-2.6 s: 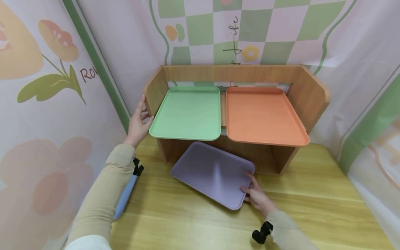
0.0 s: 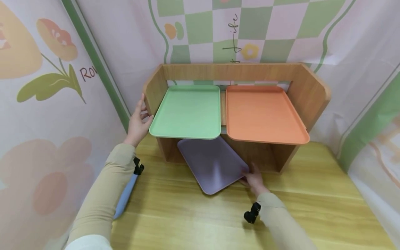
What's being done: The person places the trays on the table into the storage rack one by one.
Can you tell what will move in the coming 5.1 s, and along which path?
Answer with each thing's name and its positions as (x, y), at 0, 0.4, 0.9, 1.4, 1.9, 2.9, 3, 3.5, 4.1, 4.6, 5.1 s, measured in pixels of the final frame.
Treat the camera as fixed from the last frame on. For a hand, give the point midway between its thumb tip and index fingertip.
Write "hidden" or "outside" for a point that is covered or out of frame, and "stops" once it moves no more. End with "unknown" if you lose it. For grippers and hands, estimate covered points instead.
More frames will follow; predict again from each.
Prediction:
purple tray: (212, 162) (208, 165) (200, 164) (194, 162) stops
right hand: (255, 166) (246, 175) (234, 179) (223, 179) (219, 177) (267, 180) (281, 176) (335, 120) (324, 94) stops

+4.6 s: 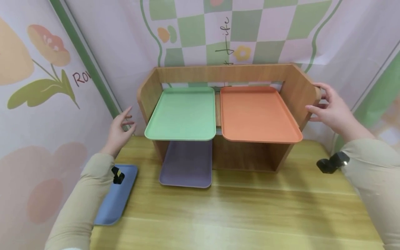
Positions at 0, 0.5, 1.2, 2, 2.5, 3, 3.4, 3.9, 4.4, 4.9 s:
blue tray: (117, 194) (117, 194) (115, 194) (115, 194) (115, 194) (113, 194) (114, 194) (129, 189) (136, 186) (138, 185)
left hand: (141, 117) (122, 160) (119, 189) (122, 193) (123, 194) (126, 195) (123, 195) (135, 189) (144, 187) (143, 186)

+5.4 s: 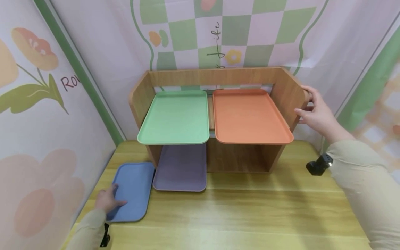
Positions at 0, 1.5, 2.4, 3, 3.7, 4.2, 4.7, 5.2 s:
blue tray: (130, 191) (135, 188) (127, 189) (139, 195) (180, 191) (211, 183) (232, 180) (240, 178)
left hand: (130, 194) (127, 187) (118, 187) (129, 189) (170, 184) (200, 175) (221, 171) (230, 171)

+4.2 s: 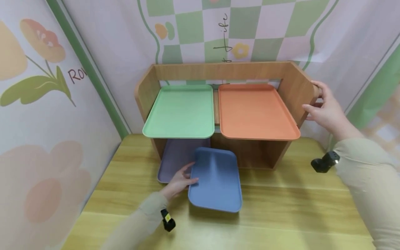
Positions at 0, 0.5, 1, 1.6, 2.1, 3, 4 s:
blue tray: (215, 178) (236, 176) (245, 174) (246, 176) (247, 171) (246, 169) (247, 156)
left hand: (205, 170) (225, 167) (234, 168) (234, 174) (234, 171) (234, 179) (234, 173)

